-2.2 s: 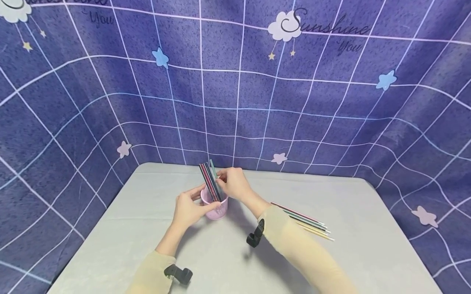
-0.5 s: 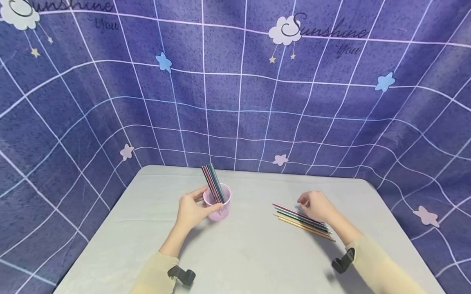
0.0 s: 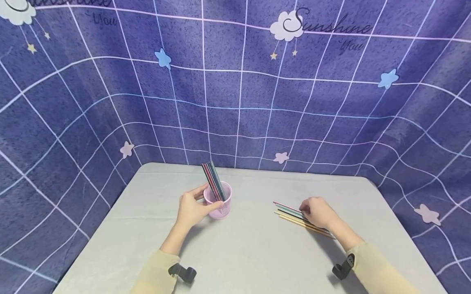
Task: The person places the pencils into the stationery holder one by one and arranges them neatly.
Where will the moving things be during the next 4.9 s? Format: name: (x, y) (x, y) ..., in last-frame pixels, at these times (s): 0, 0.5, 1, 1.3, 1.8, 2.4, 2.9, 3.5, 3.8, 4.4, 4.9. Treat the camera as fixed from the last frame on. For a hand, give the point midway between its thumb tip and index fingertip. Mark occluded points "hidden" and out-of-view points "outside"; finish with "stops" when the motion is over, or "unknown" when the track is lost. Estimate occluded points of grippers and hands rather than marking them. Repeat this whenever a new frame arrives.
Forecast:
red pencil: (299, 212) (299, 213) (300, 202) (289, 184) (260, 167) (228, 160) (219, 177) (214, 182) stops
right hand: (297, 211) (296, 214) (294, 203) (285, 187) (256, 173) (222, 167) (214, 183) (211, 189) (212, 190) (228, 175) (256, 168)

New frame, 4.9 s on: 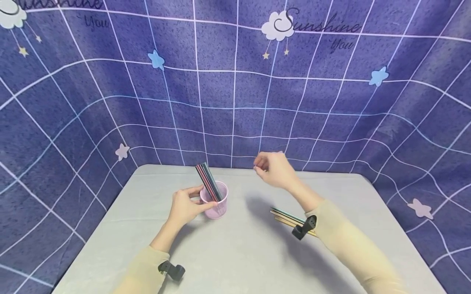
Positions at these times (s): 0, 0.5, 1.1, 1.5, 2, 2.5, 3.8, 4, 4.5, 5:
green pencil: (294, 219) (294, 219) (294, 219) (296, 218) (297, 215) (291, 193) (236, 160) (229, 165) (217, 175) (215, 178)
right hand: (251, 167) (275, 180) (291, 213) (290, 220) (292, 216) (285, 194) (230, 165) (224, 169) (213, 177) (211, 183)

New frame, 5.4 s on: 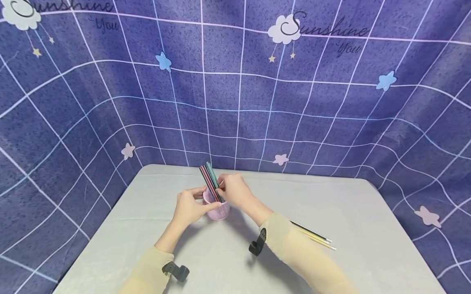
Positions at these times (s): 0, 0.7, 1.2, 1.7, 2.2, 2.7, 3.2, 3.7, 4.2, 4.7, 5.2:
black pencil: (305, 229) (305, 229) (305, 229) (305, 229) (295, 228) (296, 226) (296, 225) (298, 226) (281, 188) (231, 161) (217, 175)
right hand: (212, 188) (222, 181) (258, 173) (281, 192) (291, 224) (291, 227) (291, 225) (291, 225) (274, 188) (226, 162) (212, 173)

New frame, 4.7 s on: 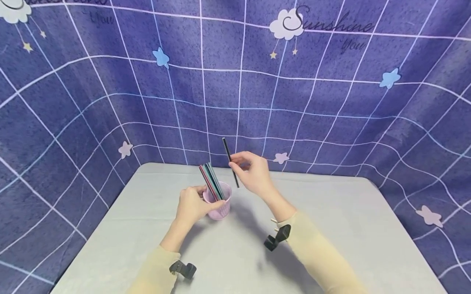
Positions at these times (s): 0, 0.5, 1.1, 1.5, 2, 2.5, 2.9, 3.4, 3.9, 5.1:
black pencil: (231, 163) (217, 175) (214, 180) stops
yellow pencil: (274, 220) (274, 220) (274, 220) (274, 220) (274, 220) (274, 220) (274, 220) (274, 220) (274, 220) (299, 227)
right hand: (225, 161) (212, 173) (210, 181) (209, 182) (211, 183) (239, 177) (269, 183) (297, 207) (294, 225) (291, 224)

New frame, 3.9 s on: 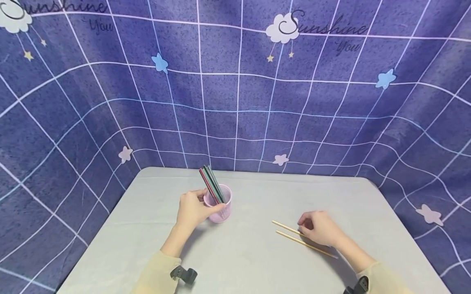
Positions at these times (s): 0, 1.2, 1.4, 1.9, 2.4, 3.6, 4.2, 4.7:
yellow pencil: (300, 233) (299, 227) (296, 216) (265, 182) (242, 168) (219, 181) stops
right hand: (295, 226) (291, 225) (288, 215) (259, 182) (237, 169) (216, 183) (213, 184) (229, 178)

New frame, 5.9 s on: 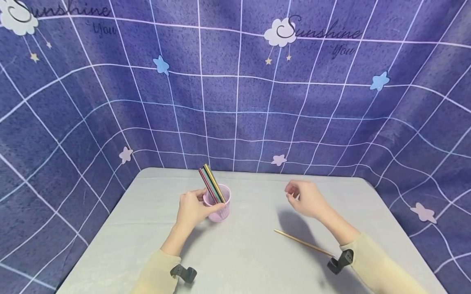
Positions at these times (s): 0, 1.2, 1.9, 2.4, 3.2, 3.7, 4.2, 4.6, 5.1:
yellow pencil: (305, 243) (301, 239) (303, 229) (296, 192) (248, 163) (229, 170) (226, 177) (223, 177) (221, 177)
right hand: (283, 194) (288, 236) (287, 223) (282, 188) (240, 163) (223, 167) (218, 173) (215, 175) (212, 174)

